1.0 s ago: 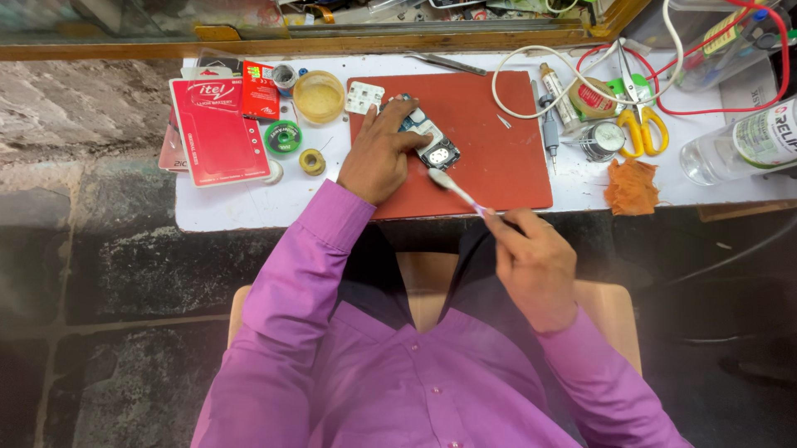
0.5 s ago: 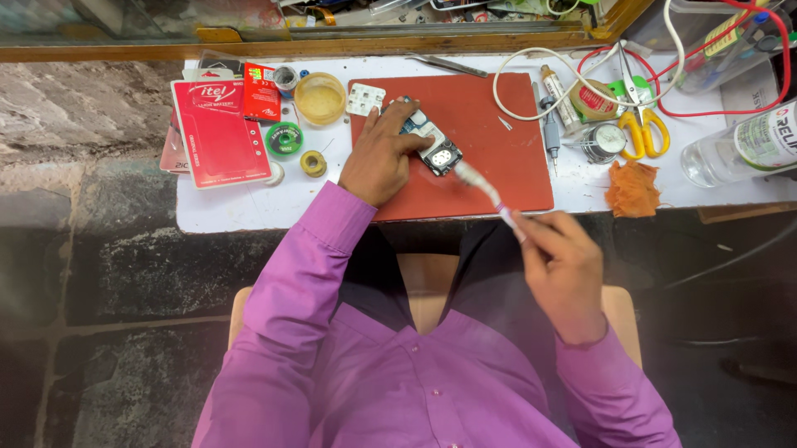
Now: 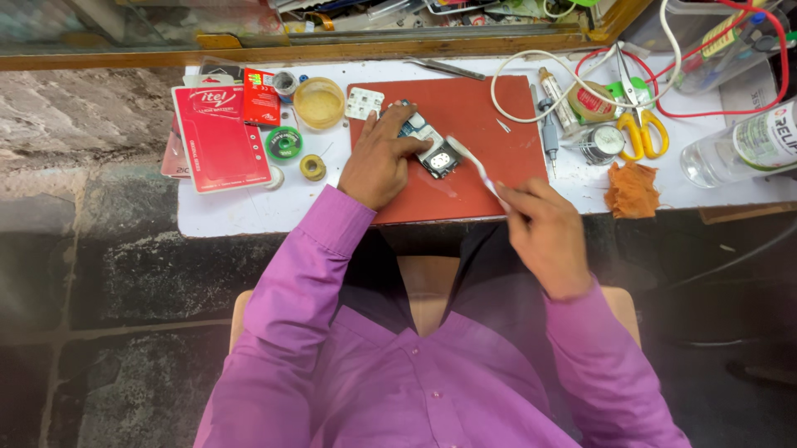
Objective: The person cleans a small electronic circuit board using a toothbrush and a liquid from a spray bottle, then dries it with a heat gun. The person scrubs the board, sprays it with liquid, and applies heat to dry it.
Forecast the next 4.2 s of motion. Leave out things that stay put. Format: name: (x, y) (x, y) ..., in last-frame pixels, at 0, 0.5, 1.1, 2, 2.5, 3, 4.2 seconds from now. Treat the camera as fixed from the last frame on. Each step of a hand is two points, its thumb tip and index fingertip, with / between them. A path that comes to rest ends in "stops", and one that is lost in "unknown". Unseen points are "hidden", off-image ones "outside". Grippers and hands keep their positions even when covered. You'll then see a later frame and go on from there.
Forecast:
white and purple toothbrush: (487, 182) (491, 182) (496, 185) (589, 142) (659, 107) (665, 152) (665, 152)
phone circuit board: (425, 138) (426, 138) (427, 139) (424, 138) (428, 134) (436, 141) (440, 168)
left hand: (398, 154)/(427, 144) (398, 155)/(427, 145) (400, 156)/(429, 146) (400, 156)/(427, 145) (451, 179)/(431, 143) (438, 185)/(436, 160) (385, 197)/(391, 175)
right hand: (507, 204)/(498, 186) (509, 202)/(502, 186) (511, 214)/(499, 196) (602, 173)/(599, 160) (667, 146)/(674, 124) (612, 200)/(618, 185) (445, 188)/(442, 147)

